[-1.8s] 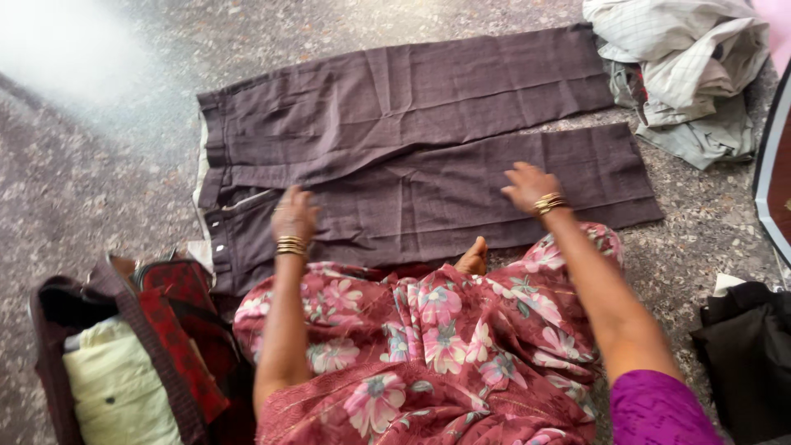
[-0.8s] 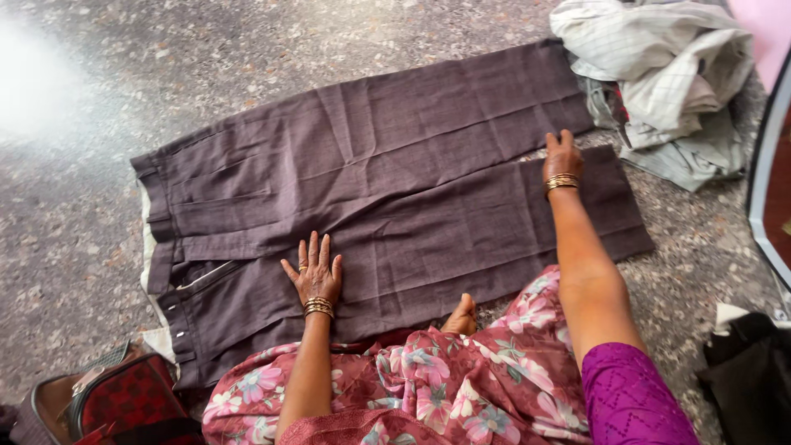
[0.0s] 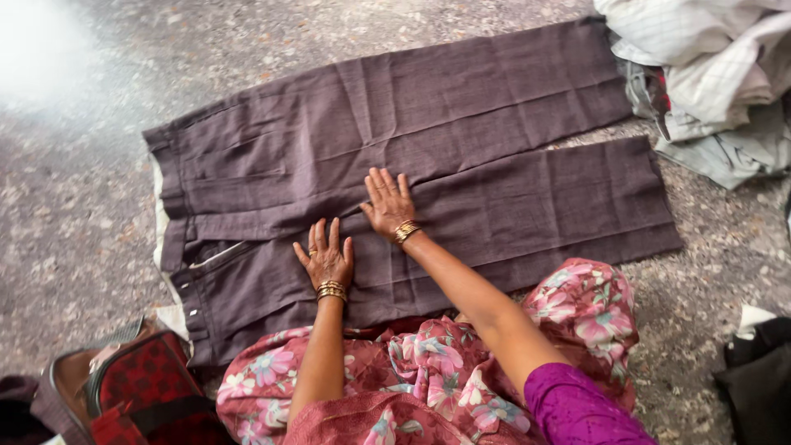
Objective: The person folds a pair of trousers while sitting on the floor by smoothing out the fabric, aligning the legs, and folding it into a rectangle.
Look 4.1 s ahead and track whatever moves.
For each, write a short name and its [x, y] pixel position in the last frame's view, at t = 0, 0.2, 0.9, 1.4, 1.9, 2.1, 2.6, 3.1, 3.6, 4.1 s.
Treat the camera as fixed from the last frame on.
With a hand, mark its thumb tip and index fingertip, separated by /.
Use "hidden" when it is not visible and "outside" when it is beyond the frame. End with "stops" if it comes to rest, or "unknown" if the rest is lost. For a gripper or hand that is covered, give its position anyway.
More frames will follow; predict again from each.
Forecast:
left hand: [349, 239]/[334, 219] [349, 237]/[334, 217] [347, 232]/[332, 213] [247, 222]/[229, 208] [266, 180]/[248, 166] [223, 186]/[198, 176] [266, 252]/[239, 237] [357, 319]/[329, 289] [353, 331]/[326, 294] [395, 287]/[383, 260]
right hand: [363, 204]/[370, 174] [434, 171]/[449, 141] [401, 199]/[412, 169] [389, 205]/[395, 175] [385, 202]/[392, 173] [385, 202]/[391, 173] [394, 200]/[399, 172] [384, 313]/[376, 281] [492, 273]/[494, 228] [586, 219]/[596, 185]

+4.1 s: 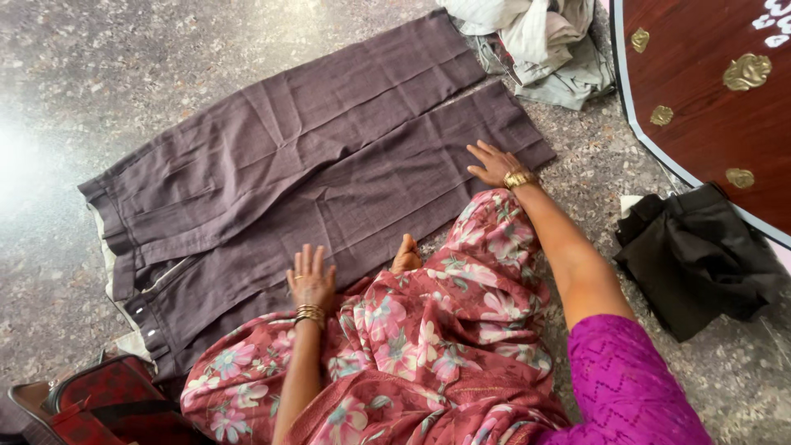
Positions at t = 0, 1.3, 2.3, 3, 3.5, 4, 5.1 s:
dark purple-brown trousers: [309, 185] [309, 185] [309, 185] [309, 185] [309, 185] [329, 187] [314, 171]
left hand: [331, 270]/[316, 249] [340, 267]/[325, 244] [311, 223]/[287, 204] [303, 225]/[282, 206] [305, 225]/[283, 207] [305, 226]/[285, 207] [313, 217]/[293, 195]
right hand: [471, 174]/[472, 147] [406, 157]/[411, 128] [321, 201]/[320, 169] [378, 143]/[394, 113] [447, 103]/[456, 91] [493, 86]/[499, 92] [368, 162]/[378, 132]

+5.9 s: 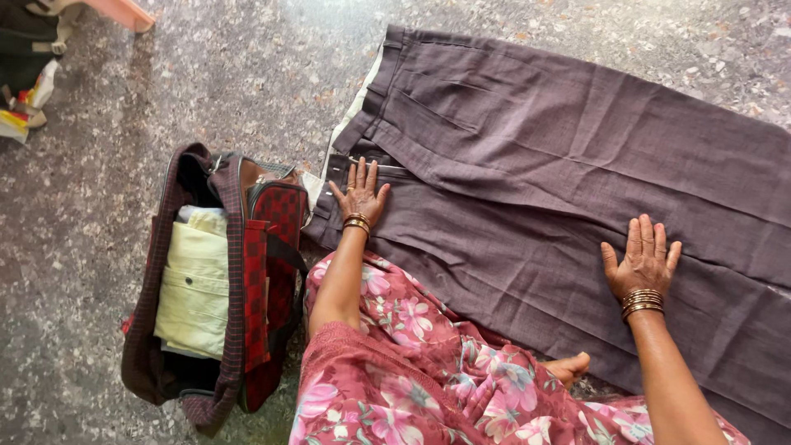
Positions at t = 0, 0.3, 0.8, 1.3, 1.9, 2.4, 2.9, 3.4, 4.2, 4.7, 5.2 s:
dark purple-brown trousers: [562, 216] [562, 216] [562, 216] [562, 216] [584, 226] [584, 240] [615, 210] [619, 161] [607, 133] [591, 204] [566, 266]
left hand: [387, 183]/[372, 160] [354, 187]/[336, 164] [328, 250]/[327, 226] [339, 254]/[337, 224] [328, 249]/[339, 242] [333, 253]/[336, 244] [316, 186]/[319, 185] [333, 43]/[335, 42] [398, 144]/[401, 140] [363, 213]/[367, 206] [353, 264]/[354, 254]
right hand: [603, 245]/[635, 220] [613, 246]/[646, 219] [668, 324]/[701, 297] outside outside outside outside outside outside [781, 313]/[767, 308] [771, 399]/[770, 395]

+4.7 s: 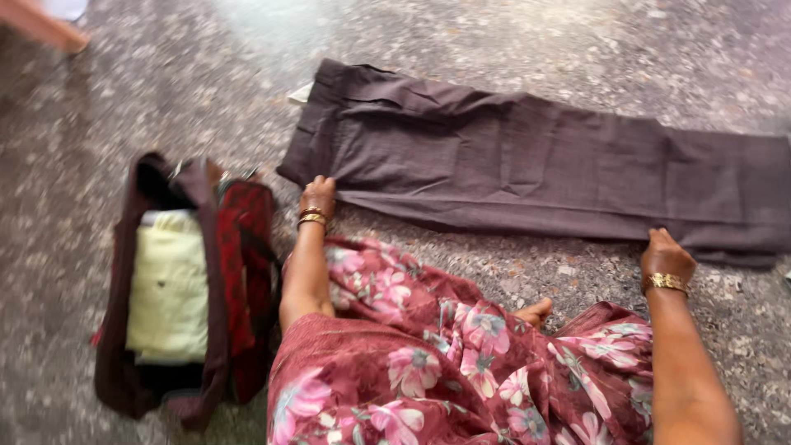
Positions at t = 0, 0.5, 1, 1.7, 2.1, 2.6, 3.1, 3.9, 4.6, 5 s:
dark purple-brown trousers: [519, 167] [505, 221] [496, 215] [496, 215] [496, 215] [496, 215] [496, 215] [477, 208] [515, 217] [520, 224]
left hand: [327, 192]/[330, 186] [321, 239]/[321, 232] [418, 201]/[412, 177] [393, 177]/[384, 151] [379, 152]/[372, 143] [394, 139]/[379, 117] [462, 162]/[449, 135] [448, 171]/[439, 145] [444, 273]/[442, 270] [438, 272]/[437, 270]
right hand: [657, 229]/[649, 229] [658, 294]/[658, 294] [456, 225]/[471, 201] [457, 221]/[470, 198] [459, 220]/[472, 198] [460, 216]/[474, 194] [468, 219]/[482, 196] [761, 296]/[766, 302] [777, 313]/[777, 315] [758, 321]/outside

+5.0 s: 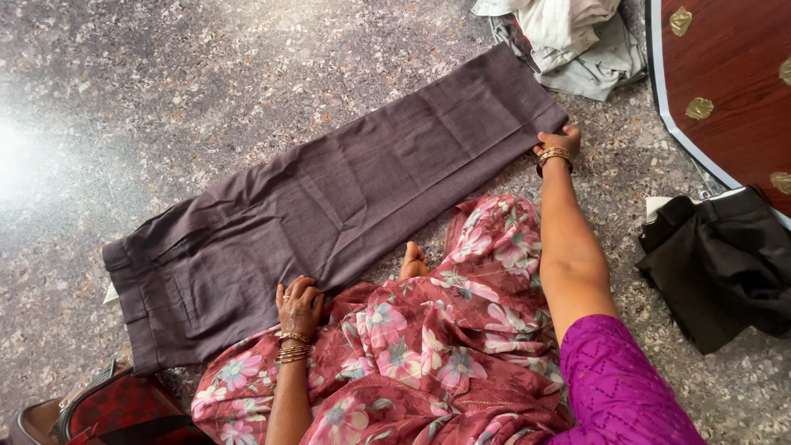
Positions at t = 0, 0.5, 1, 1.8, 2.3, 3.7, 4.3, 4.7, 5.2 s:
left hand: [321, 294]/[318, 294] [320, 278]/[310, 271] [331, 240]/[304, 223] [317, 245]/[290, 228] [316, 246]/[290, 228] [309, 242]/[283, 224] [279, 255]/[256, 240] [200, 288]/[170, 278] [251, 226]/[225, 211]
right hand: [540, 132]/[563, 123] [517, 126]/[544, 103] [314, 233]/[305, 204] [411, 119]/[427, 86] [452, 85]/[473, 57] [472, 107]/[494, 84] [332, 220]/[335, 188] stops

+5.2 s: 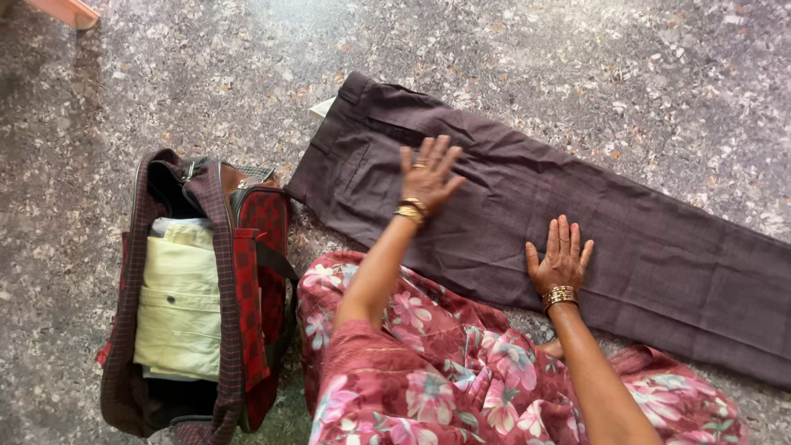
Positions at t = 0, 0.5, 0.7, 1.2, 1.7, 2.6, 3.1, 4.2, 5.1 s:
left hand: [459, 178]/[452, 146] [432, 121]/[415, 93] [408, 103]/[384, 77] [418, 100]/[394, 77] [510, 152]/[490, 122] [501, 150]/[486, 122] [497, 151]/[482, 122] [499, 148]/[485, 120] [482, 121]/[472, 92]
right hand: [529, 245]/[556, 221] [530, 237]/[557, 213] [532, 233]/[559, 210] [537, 233]/[563, 208] [530, 213]/[559, 189] [555, 174]/[601, 151] [624, 190]/[674, 172] outside [620, 208]/[656, 191]

